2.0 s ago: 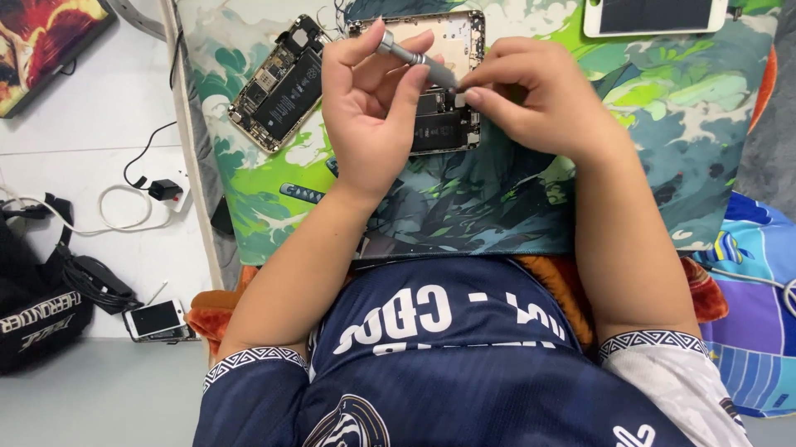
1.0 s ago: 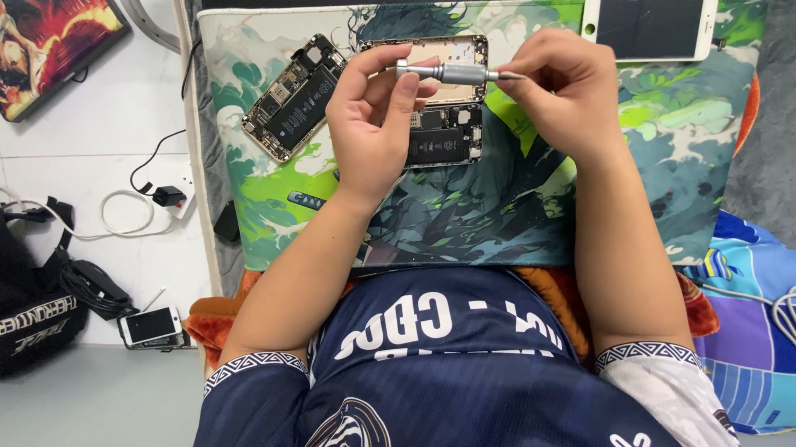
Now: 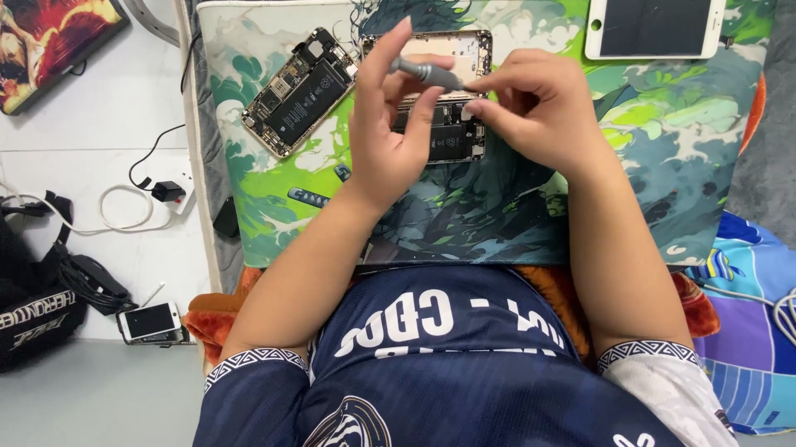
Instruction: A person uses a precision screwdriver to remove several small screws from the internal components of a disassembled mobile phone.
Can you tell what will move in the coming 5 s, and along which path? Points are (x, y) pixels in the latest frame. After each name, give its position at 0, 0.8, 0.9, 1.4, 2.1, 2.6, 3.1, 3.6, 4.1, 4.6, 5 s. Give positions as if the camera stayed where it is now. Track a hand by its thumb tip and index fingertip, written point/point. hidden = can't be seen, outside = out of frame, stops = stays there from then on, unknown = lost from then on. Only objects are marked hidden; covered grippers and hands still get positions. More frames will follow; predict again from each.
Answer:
silver precision screwdriver: (433, 76) (413, 90) (415, 91) (414, 90) (412, 87) (423, 80) (439, 88) (440, 89) (444, 92) (448, 96) (430, 80)
left hand: (436, 89)/(406, 33) (418, 102)/(409, 69) (420, 101)/(414, 69) (401, 135)/(432, 87) (419, 102)/(404, 64) (431, 94)/(409, 51) (443, 99)/(439, 63) (441, 100)/(442, 66) (429, 128)/(456, 84) (442, 117)/(453, 69) (436, 96)/(415, 53)
right hand: (466, 102)/(469, 88) (455, 166)/(465, 97) (455, 166)/(465, 97) (454, 166)/(466, 99) (447, 144)/(466, 84) (502, 74)/(501, 82) (484, 115)/(491, 111) (484, 115)/(491, 112) (484, 116)/(491, 112) (487, 115)/(493, 112) (475, 98)/(480, 99)

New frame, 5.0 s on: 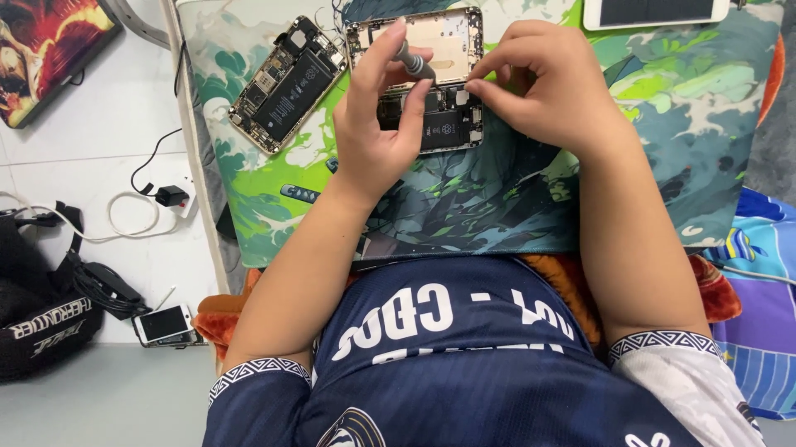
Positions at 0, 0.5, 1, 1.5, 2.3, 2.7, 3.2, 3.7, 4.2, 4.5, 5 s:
silver precision screwdriver: (417, 65) (425, 67) (425, 68) (427, 76) (400, 74) (395, 76) (385, 70) (436, 87) (456, 97) (463, 97) (472, 93)
left hand: (425, 82)/(397, 36) (431, 84)/(419, 42) (431, 84)/(419, 40) (440, 93)/(409, 51) (415, 87)/(356, 58) (409, 88)/(347, 58) (397, 81)/(334, 50) (446, 102)/(428, 66) (455, 105)/(461, 78) (454, 108)/(463, 80) (446, 114)/(470, 95)
right hand: (469, 82)/(474, 82) (465, 99)/(469, 98) (465, 100)/(469, 98) (446, 96)/(454, 90) (460, 71)/(471, 77) (453, 81)/(459, 87) (445, 88)/(453, 88) (501, 57)/(509, 74) (493, 81)/(500, 83) (484, 98)/(497, 95) (488, 97)/(501, 96)

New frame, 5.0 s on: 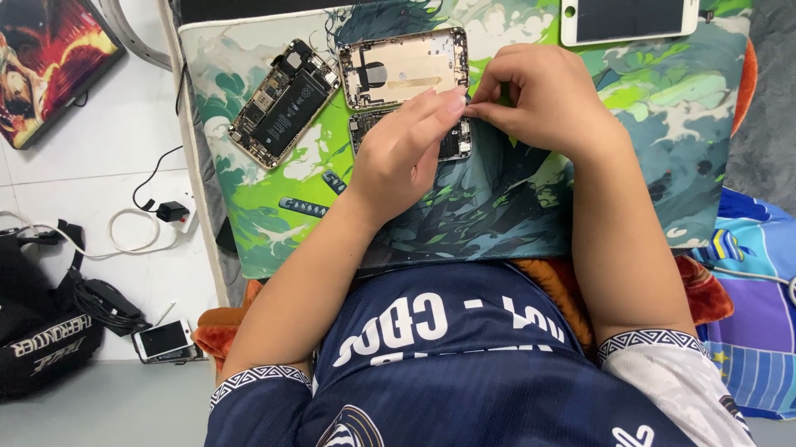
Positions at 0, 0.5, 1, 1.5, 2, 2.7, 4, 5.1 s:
silver precision screwdriver: (458, 106) (450, 107) (442, 108) (427, 99) (434, 99) hidden (427, 96) (420, 99)
left hand: (435, 125)/(455, 107) (412, 146)/(444, 110) (439, 117)/(449, 90) (434, 114)/(420, 76) (438, 114)/(432, 74) (437, 127)/(460, 100) (439, 114)/(423, 71) (437, 117)/(405, 72)
right hand: (475, 108)/(487, 107) (470, 109)/(482, 107) (465, 107)/(473, 105) (455, 109)/(462, 108) (457, 109)/(469, 110) (466, 106)/(492, 109) (458, 105)/(464, 107) (470, 83)/(473, 83)

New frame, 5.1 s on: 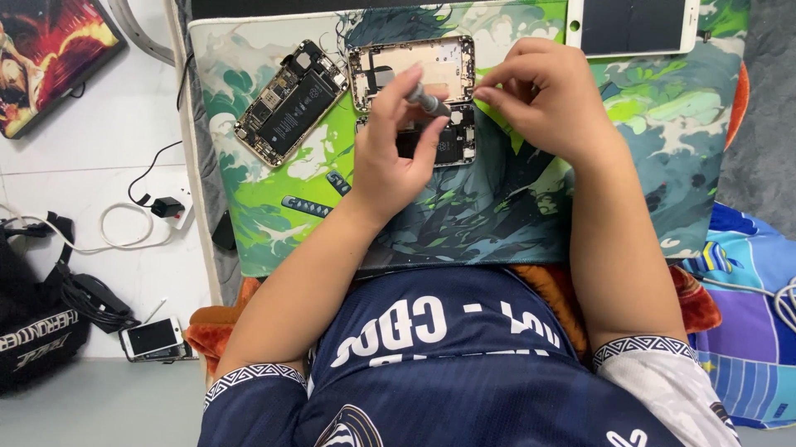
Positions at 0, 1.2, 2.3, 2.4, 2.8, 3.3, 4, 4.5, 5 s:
silver precision screwdriver: (429, 103) hidden (457, 103) (463, 107) (468, 113) (465, 114) (462, 115) (468, 108) hidden
left hand: (444, 121)/(417, 76) (453, 163)/(498, 122) (465, 120)/(455, 77) (466, 121)/(464, 82) (468, 125)/(475, 90) (458, 141)/(500, 109) (471, 132)/(454, 92) (472, 124)/(472, 87) (461, 164)/(516, 117)
right hand: (476, 89)/(479, 90) (496, 108)/(487, 110) (487, 130)/(491, 127) (483, 135)/(489, 133) (477, 139)/(487, 145) (485, 137)/(492, 144) (476, 131)/(484, 133) (502, 117)/(500, 119) (487, 135)/(517, 143)

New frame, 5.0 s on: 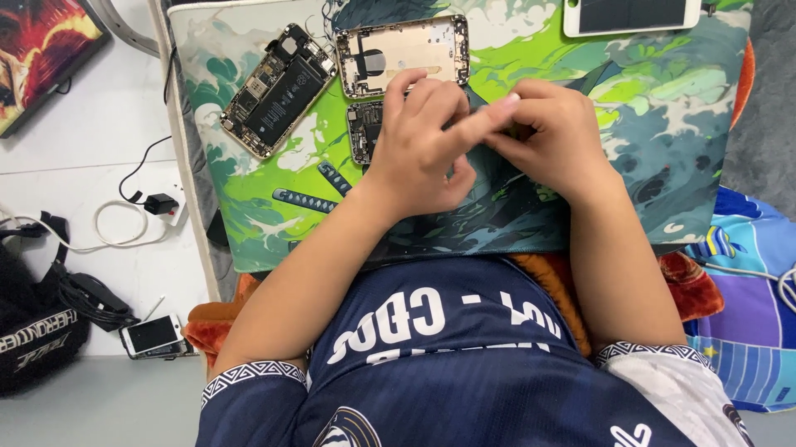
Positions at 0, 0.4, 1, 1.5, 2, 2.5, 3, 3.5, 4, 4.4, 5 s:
silver precision screwdriver: hidden hidden hidden hidden hidden (460, 104) (452, 92) (445, 99) (447, 108) (460, 111) hidden
left hand: (456, 154)/(511, 103) (461, 141)/(504, 98) (457, 144)/(496, 104) (451, 147)/(501, 107) (454, 145)/(504, 97) (463, 131)/(492, 92) (461, 111)/(448, 68) (456, 117)/(431, 73) (451, 125)/(446, 92) (462, 126)/(464, 92) (453, 154)/(490, 141)
right hand: (482, 123)/(513, 130) (502, 106)/(525, 128) (495, 118)/(505, 123) (480, 119)/(496, 132) (479, 124)/(493, 131) (475, 129)/(490, 132) (470, 126)/(484, 126) (478, 113)/(481, 114) (480, 119)/(500, 120) (481, 116)/(488, 120) (488, 127)/(485, 130)

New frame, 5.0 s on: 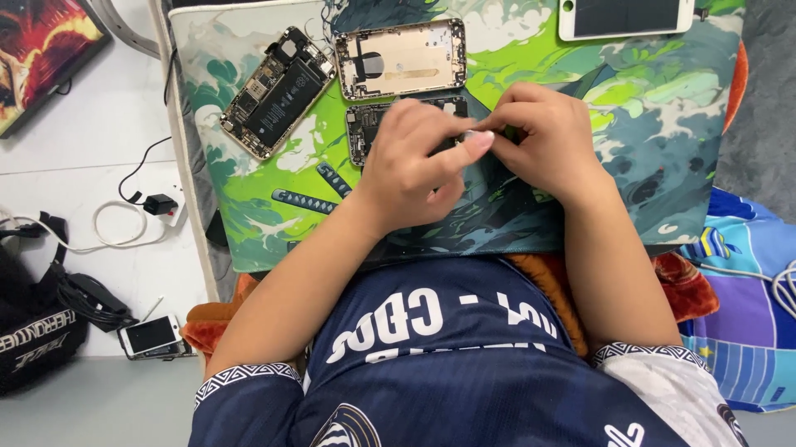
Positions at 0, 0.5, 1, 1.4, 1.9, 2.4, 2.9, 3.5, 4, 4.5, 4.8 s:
silver precision screwdriver: hidden hidden (442, 106) (433, 105) (461, 120) (462, 124) hidden hidden (444, 107) stops
left hand: (451, 156)/(488, 143) (449, 152)/(486, 119) (448, 125)/(435, 87) (441, 123)/(414, 87) (461, 134)/(465, 105) (468, 132)/(477, 100) (464, 129)/(482, 103) (450, 155)/(499, 123) (451, 123)/(439, 84) (452, 128)/(426, 88) (449, 126)/(423, 85)
right hand: (485, 129)/(483, 132) (482, 122)/(499, 136) (471, 134)/(479, 130) (480, 118)/(481, 117) (473, 147)/(488, 141) (474, 150)/(483, 149) (472, 151)/(483, 148) (476, 141)/(508, 146) (471, 143)/(481, 136) (473, 128)/(480, 129) (483, 118)/(483, 122)

